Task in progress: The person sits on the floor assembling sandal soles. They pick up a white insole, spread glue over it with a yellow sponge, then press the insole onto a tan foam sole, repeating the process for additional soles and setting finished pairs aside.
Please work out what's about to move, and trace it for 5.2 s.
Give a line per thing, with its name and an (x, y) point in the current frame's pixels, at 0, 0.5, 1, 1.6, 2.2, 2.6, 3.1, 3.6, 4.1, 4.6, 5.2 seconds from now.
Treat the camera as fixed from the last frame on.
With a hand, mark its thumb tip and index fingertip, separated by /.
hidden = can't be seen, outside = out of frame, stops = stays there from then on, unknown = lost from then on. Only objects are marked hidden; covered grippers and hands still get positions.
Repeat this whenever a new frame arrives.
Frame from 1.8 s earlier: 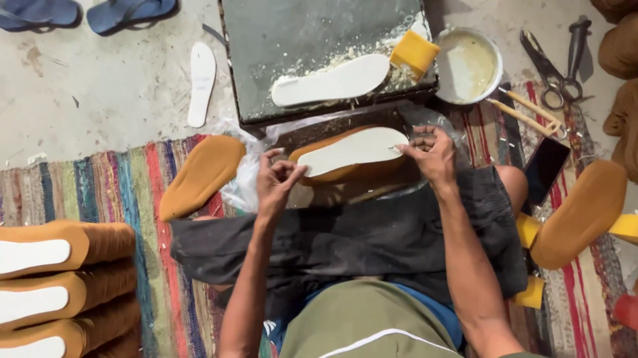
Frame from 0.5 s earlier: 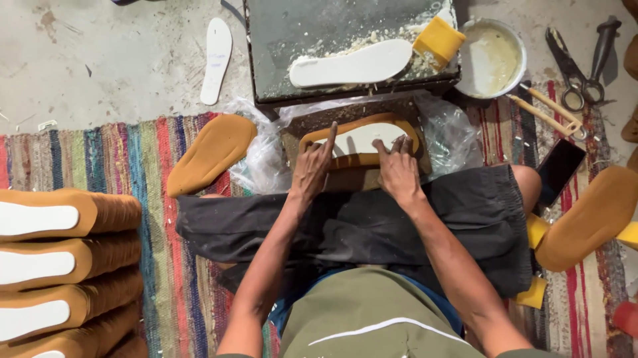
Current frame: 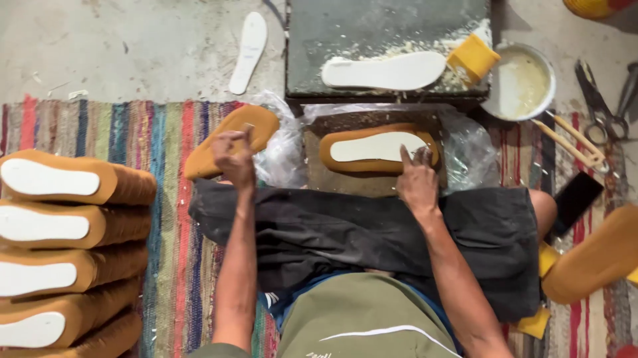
white insole: (379, 147) (389, 147) (384, 148) (392, 144) (392, 144) (392, 144) (392, 144) (392, 144) (392, 144) (392, 144) hidden
tan foam sole: (231, 141) (231, 141) (231, 141) (231, 141) (231, 141) (231, 141) (253, 143) (262, 143) (243, 126) (375, 204) (410, 142)
left hand: (249, 129)/(242, 136) (345, 164)/(347, 153) (333, 159)/(338, 154) (241, 119)/(239, 119) (239, 134)/(234, 133) (230, 134)/(222, 135) (226, 135)/(225, 142) (234, 139)/(221, 143) (232, 138)/(234, 132) (320, 227)/(324, 215) (336, 145)/(337, 132)
right hand: (407, 173)/(406, 141) (411, 180)/(396, 146) (403, 180)/(390, 147) (511, 179)/(504, 179) (501, 188)/(497, 186) (490, 187)/(487, 186) (487, 182)/(488, 181) (482, 186)/(480, 184) (459, 185)/(465, 183) (407, 209)/(407, 196) (451, 149)/(454, 139)

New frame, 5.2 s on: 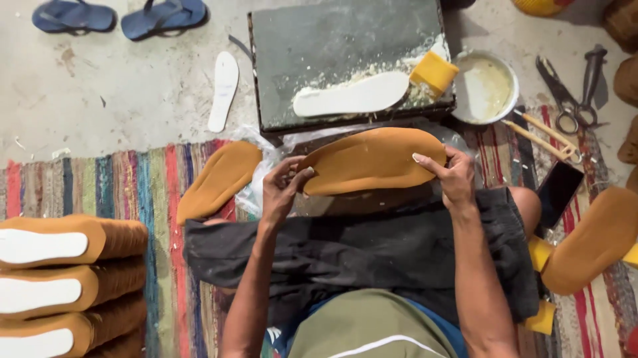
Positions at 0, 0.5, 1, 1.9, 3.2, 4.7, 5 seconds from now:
yellow glue sponge: (434, 73) (434, 73) (434, 73) (434, 73) (434, 73) (413, 39) (507, 74)
left hand: (307, 170)/(307, 158) (305, 170)/(305, 158) (301, 167)/(300, 157) (269, 309)/(262, 287) (259, 293)/(246, 294) (311, 122)/(314, 114) (312, 123)/(316, 116)
right hand: (418, 158)/(419, 148) (416, 155)/(422, 145) (409, 152)/(415, 143) (447, 172)/(455, 171) (458, 173)/(467, 173) (420, 62)/(415, 33) (506, 96)/(507, 76)

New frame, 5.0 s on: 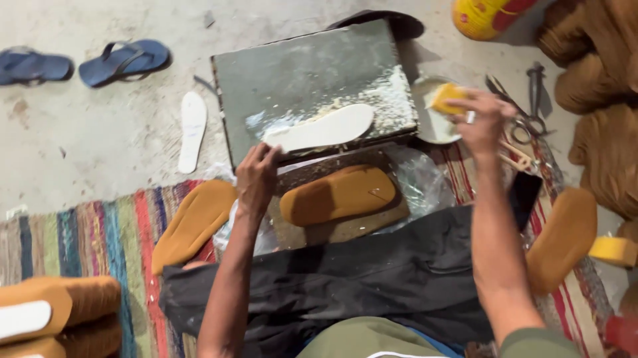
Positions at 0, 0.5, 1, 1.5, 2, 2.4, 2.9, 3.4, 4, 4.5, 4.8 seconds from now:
white insole: (320, 130) (320, 130) (320, 130) (320, 130) (320, 130) (320, 130) (320, 130) (320, 130) (324, 129) (343, 98) (343, 151)
yellow glue sponge: (450, 98) (384, 111) (329, 126) (316, 146) (309, 134) (376, 115) (405, 126) stops
left hand: (277, 158)/(281, 151) (279, 164)/(281, 146) (288, 162)/(284, 158) (358, 102)/(389, 81) (256, 152)/(272, 143) (263, 155)/(269, 145) (257, 162)/(262, 140) (271, 155)/(264, 133) (274, 145)/(278, 135) (283, 97)/(295, 76) (274, 195)/(269, 183)
right hand: (452, 118)/(450, 101) (389, 123)/(393, 105) (340, 136)/(333, 126) (325, 144)/(332, 128) (331, 149)/(314, 133) (400, 122)/(389, 112) (459, 177)/(464, 164) (459, 198)/(463, 187) (454, 197)/(461, 184) (447, 202)/(456, 191) (419, 159)/(445, 122)

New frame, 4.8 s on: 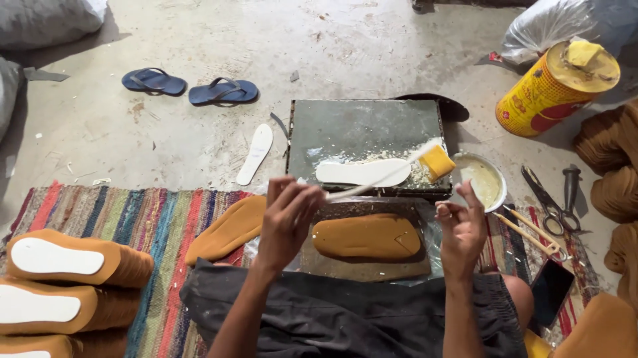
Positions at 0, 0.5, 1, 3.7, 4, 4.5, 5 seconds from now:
white insole: (379, 179) (351, 258) (359, 241) (366, 234) (366, 234) (366, 234) hidden
tan foam sole: (227, 229) (227, 229) (227, 229) (239, 227) (234, 222) (338, 285) (369, 236)
left hand: (319, 201)/(319, 190) (297, 246)/(297, 239) (310, 243)/(300, 226) (233, 220)/(234, 220) (235, 218)/(231, 213) (325, 298)/(337, 262) (322, 237)/(321, 226)
right hand: (440, 208)/(466, 184) (404, 254)/(406, 237) (407, 243)/(413, 234) unknown

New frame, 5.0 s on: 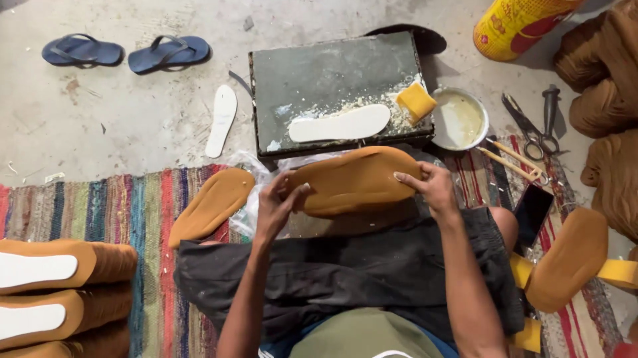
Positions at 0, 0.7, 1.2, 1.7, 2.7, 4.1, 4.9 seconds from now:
yellow glue sponge: (416, 102) (416, 102) (416, 102) (421, 86) (467, 127) (338, 95) (405, 79)
left hand: (304, 190)/(302, 178) (305, 192)/(300, 188) (304, 194)/(298, 189) (305, 136)/(305, 125) (292, 152)/(301, 141) (291, 148)/(302, 125) (295, 149)/(298, 131)
right hand: (402, 177)/(405, 171) (390, 185)/(397, 179) (390, 184)/(398, 180) (410, 105)/(424, 89) (461, 134)/(457, 123) (354, 112)/(341, 98) (397, 94)/(396, 83)

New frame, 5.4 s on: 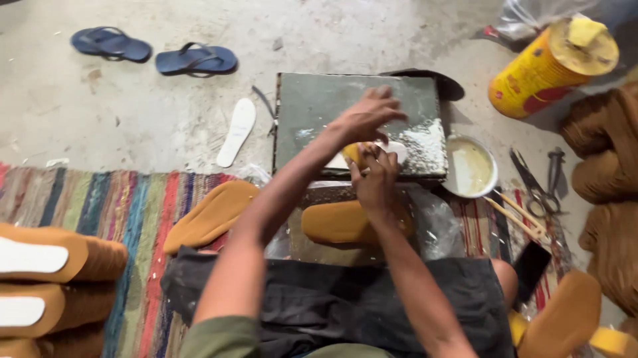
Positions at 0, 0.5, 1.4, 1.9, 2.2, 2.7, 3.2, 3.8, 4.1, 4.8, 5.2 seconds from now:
white insole: (363, 155) (363, 155) (363, 162) (398, 141) (413, 130) (452, 113) (374, 191) (358, 222) (351, 222) (348, 220) (346, 220)
yellow glue sponge: (354, 153) (367, 164) (427, 146) stops
left hand: (386, 139)/(404, 121) (292, 149)/(303, 125) (313, 158)/(319, 150) (361, 115)/(362, 114) (397, 97)/(389, 98) (339, 84)/(341, 82) (286, 181)/(287, 166) (299, 228)/(285, 209) (306, 226)/(292, 212) (305, 225)/(292, 212) (301, 229)/(295, 214)
right hand: (348, 169)/(356, 151) (355, 184)/(352, 164) (467, 200)/(479, 187) (444, 207)/(453, 199) (364, 186)/(372, 168) (418, 160)/(440, 145) (430, 189)/(433, 174) (399, 226)/(411, 210) (386, 227)/(403, 215) (374, 251)/(351, 220) (371, 251)/(350, 222)

